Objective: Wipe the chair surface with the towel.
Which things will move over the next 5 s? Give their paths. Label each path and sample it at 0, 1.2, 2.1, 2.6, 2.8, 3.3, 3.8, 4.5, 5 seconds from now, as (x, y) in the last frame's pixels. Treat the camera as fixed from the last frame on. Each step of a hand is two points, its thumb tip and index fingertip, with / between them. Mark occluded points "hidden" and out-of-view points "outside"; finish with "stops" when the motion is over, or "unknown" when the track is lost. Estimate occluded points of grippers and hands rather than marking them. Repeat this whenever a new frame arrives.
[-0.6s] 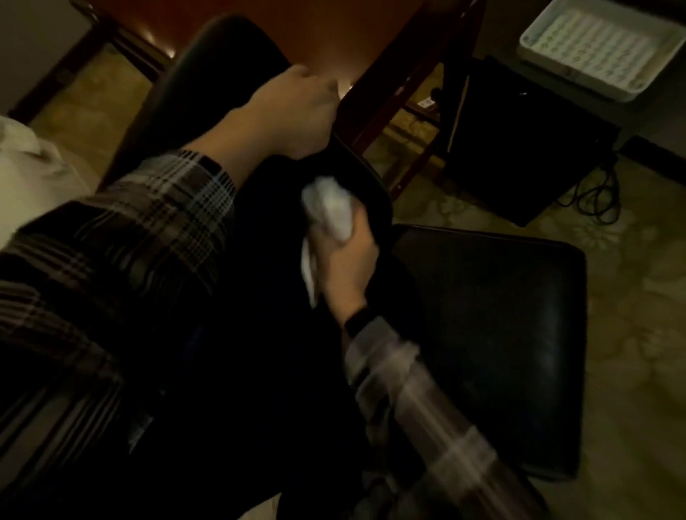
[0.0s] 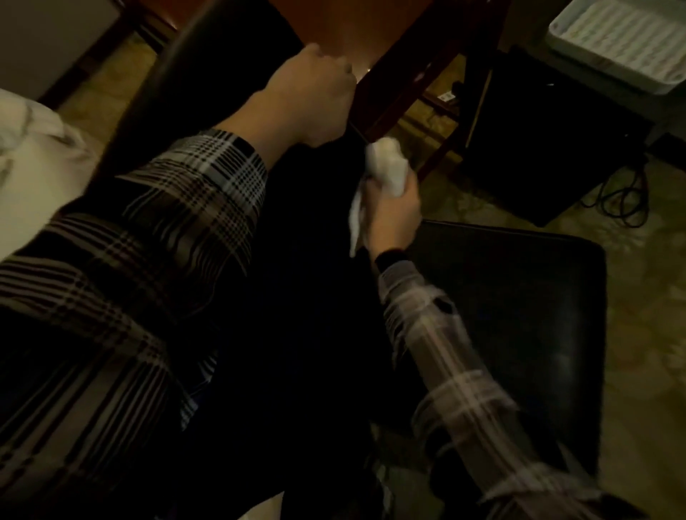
white towel: (384, 172) (394, 243) (397, 377) (394, 430) (334, 483) (340, 358) (417, 315) (421, 251) (377, 262)
left hand: (344, 98)/(328, 100) (383, 190)/(370, 170) (383, 269)/(383, 232) (297, 374)/(295, 327) (223, 451)/(181, 392) (268, 420)/(210, 383) (317, 365)/(269, 370) (379, 375)/(360, 378) (390, 380)/(373, 368)
right hand: (371, 176)/(390, 161) (387, 246)/(394, 242) (385, 380)/(392, 367) (381, 437)/(392, 414) (315, 510)/(340, 449) (332, 380)/(342, 334) (408, 334)/(415, 296) (415, 266)/(426, 237) (375, 271)/(380, 246)

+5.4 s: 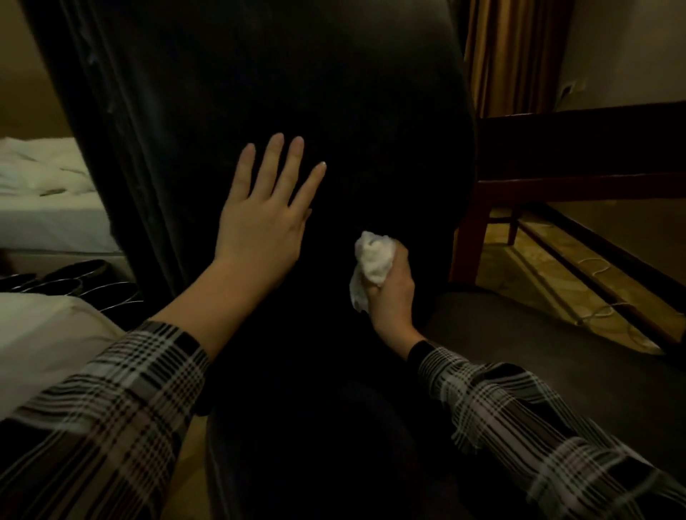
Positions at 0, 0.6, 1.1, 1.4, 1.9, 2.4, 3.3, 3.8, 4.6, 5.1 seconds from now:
white towel: (373, 261) (350, 262) (436, 253) (354, 257) (244, 309) (316, 316) (516, 294) (448, 348) outside hidden
left hand: (315, 207)/(321, 153) (254, 252)/(233, 200) (232, 285)/(259, 260) (210, 294)/(243, 267) (159, 321)/(216, 282) (265, 296)/(277, 285) (411, 328)/(392, 322) (401, 357)/(388, 329) outside unknown
right hand: (366, 263)/(383, 239) (333, 279)/(364, 250) (421, 262)/(456, 247) (339, 282)/(364, 248) (256, 323)/(248, 284) (336, 321)/(332, 315) (538, 292)/(524, 263) (466, 365)/(459, 331) outside unknown

